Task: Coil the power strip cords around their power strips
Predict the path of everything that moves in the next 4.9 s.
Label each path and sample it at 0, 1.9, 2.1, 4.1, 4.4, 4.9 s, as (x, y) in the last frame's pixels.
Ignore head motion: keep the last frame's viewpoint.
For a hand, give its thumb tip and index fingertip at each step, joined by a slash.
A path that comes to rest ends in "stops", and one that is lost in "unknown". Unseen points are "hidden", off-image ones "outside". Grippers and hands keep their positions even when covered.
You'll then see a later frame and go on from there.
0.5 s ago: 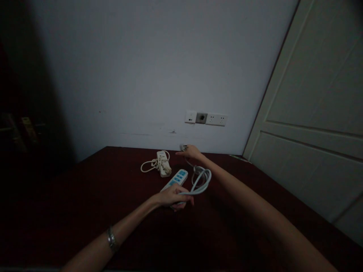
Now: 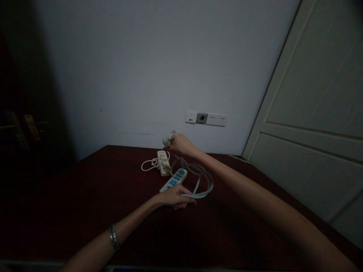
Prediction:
left hand: (195, 201)/(197, 205) (180, 182)/(180, 180) (180, 184)/(180, 184) unknown
right hand: (163, 150)/(172, 150) (177, 178)/(175, 178) (176, 176)/(177, 179) (176, 177)/(175, 181) (176, 176)/(177, 180) (177, 175)/(178, 178)

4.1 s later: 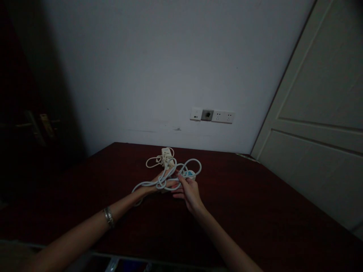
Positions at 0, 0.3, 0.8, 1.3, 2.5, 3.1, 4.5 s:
right hand: (178, 174)/(178, 179) (179, 174)/(180, 177) (180, 172)/(181, 176) (177, 171)/(178, 172) (180, 171)/(180, 170) (185, 164)/(184, 168) (192, 165)/(191, 168)

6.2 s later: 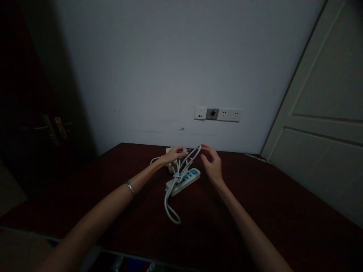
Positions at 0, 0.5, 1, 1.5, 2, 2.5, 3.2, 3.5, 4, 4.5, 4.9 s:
left hand: (188, 154)/(187, 155) (187, 156)/(186, 156) (190, 162)/(188, 161) (190, 165)/(192, 168) (188, 168)/(188, 169) (194, 171)/(194, 169) (194, 173)/(195, 173) (185, 164)/(190, 167) (178, 164)/(183, 170) (178, 176)/(187, 176) (184, 182)/(188, 184)
right hand: (202, 156)/(199, 151) (198, 159)/(197, 157) (185, 167)/(188, 174) (185, 158)/(187, 164) (183, 160)/(186, 164) (184, 159)/(189, 163) (188, 155)/(193, 161) (188, 157)/(191, 158) (189, 157)/(190, 159) (185, 156)/(188, 160) (185, 157)/(188, 161)

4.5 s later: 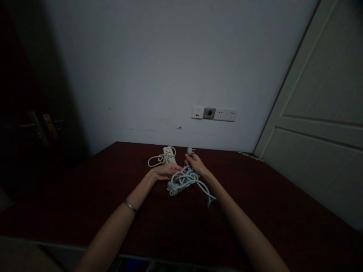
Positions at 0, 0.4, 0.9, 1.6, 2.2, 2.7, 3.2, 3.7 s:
left hand: (178, 175)/(186, 174) (184, 180)/(187, 182) (183, 184)/(187, 177) (184, 180)/(184, 175) (180, 175)/(180, 170) (178, 172)/(176, 170) (174, 177)/(179, 167) (191, 163)/(190, 162)
right hand: (184, 155)/(187, 158) (184, 156)/(186, 159) (183, 166)/(184, 163) (187, 162)/(187, 162) (190, 159)/(190, 160) (192, 157)/(193, 160) (193, 159)/(194, 160) (190, 158)/(191, 159)

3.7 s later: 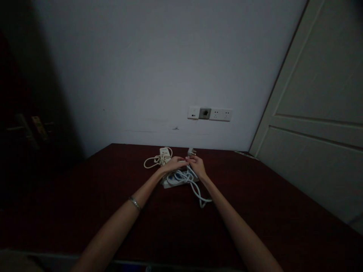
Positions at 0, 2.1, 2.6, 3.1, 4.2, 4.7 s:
white and blue power strip with cord: (179, 178) (183, 179) (179, 180) (183, 180) (183, 155) (184, 155)
left hand: (187, 164)/(186, 163) (181, 169)/(182, 165) (177, 169)/(178, 169) unknown
right hand: (186, 158)/(187, 160) (190, 164)/(193, 167) (197, 162)/(200, 166) (197, 181)/(193, 166) (188, 156)/(187, 150) (200, 162)/(200, 155)

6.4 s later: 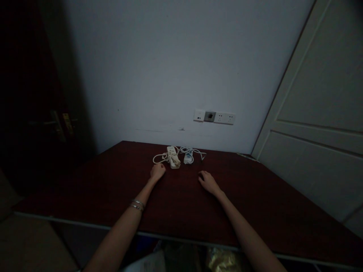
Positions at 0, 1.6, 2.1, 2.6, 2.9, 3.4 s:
left hand: (163, 170)/(165, 170) (256, 214)/(264, 213) (251, 197)/(261, 202) (242, 187)/(253, 195) (242, 189)/(253, 196) (242, 193)/(252, 195)

